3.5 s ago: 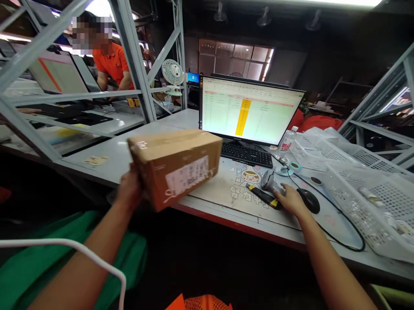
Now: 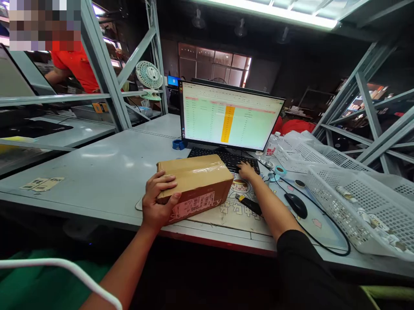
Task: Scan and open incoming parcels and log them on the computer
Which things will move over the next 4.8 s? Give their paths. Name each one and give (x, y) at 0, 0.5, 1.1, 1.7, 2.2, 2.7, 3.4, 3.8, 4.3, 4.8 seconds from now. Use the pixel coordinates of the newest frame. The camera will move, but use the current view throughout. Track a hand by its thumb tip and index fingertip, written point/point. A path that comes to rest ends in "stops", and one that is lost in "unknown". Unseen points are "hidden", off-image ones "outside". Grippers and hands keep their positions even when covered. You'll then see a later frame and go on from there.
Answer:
grey barcode scanner: hidden (249, 182) (267, 191) (224, 269) (267, 183) (271, 194) stops
black and yellow utility knife: (250, 204) (250, 204) (250, 204) (250, 204) (250, 204) (250, 204) (250, 204) (248, 198) (237, 179) (242, 198)
left hand: (178, 189)/(175, 186) (173, 189)/(173, 186) (173, 154)/(178, 151) (181, 161)/(182, 156) (175, 160)/(175, 156) (173, 160)/(173, 156) (172, 160)/(173, 156) (175, 160)/(178, 156) (195, 162)/(188, 162) (194, 164)/(189, 163)
right hand: (234, 170)/(237, 164) (250, 182)/(248, 177) (269, 200)/(272, 189) (238, 291)/(226, 262) (266, 191)/(269, 188) (259, 170)/(258, 168) (232, 174)/(235, 169) (245, 199)/(244, 194) (230, 178)/(226, 171) (228, 171)/(230, 179)

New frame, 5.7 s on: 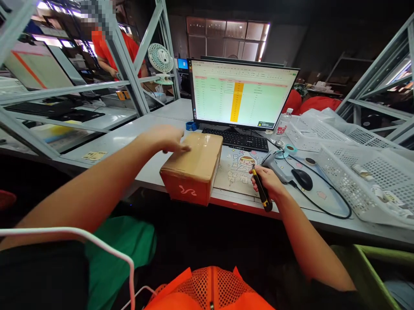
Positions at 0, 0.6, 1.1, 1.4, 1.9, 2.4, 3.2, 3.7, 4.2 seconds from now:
brown cardboard parcel: (193, 167) (196, 162) (199, 159) (201, 159) (201, 162) (200, 161) (200, 159) (205, 160) (202, 163)
black and yellow utility knife: (261, 189) (252, 173) (236, 176) (238, 182) (186, 133) (208, 148) (242, 171) (242, 171) hidden
right hand: (251, 162)/(249, 171) (238, 154)/(239, 157) (224, 155)/(227, 160) (227, 161)/(231, 164) (194, 133)/(196, 136) (214, 142)/(215, 146) (216, 144)/(219, 134) (215, 129)/(222, 137) (215, 137)/(220, 143)

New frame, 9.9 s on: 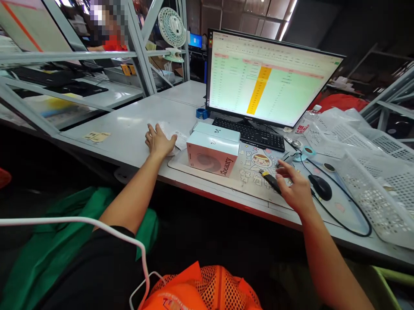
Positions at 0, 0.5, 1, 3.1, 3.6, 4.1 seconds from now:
grey barcode scanner: (287, 163) (289, 167) (298, 158) (280, 165) stops
pale blue beauty box: (212, 155) (214, 158) (227, 186) hidden hidden hidden
left hand: (178, 135)/(160, 123) (205, 158)/(190, 135) (213, 199)/(212, 181) unknown
right hand: (278, 176)/(278, 162) (286, 174)/(296, 167) (290, 171)/(298, 173) (281, 171)/(286, 163) stops

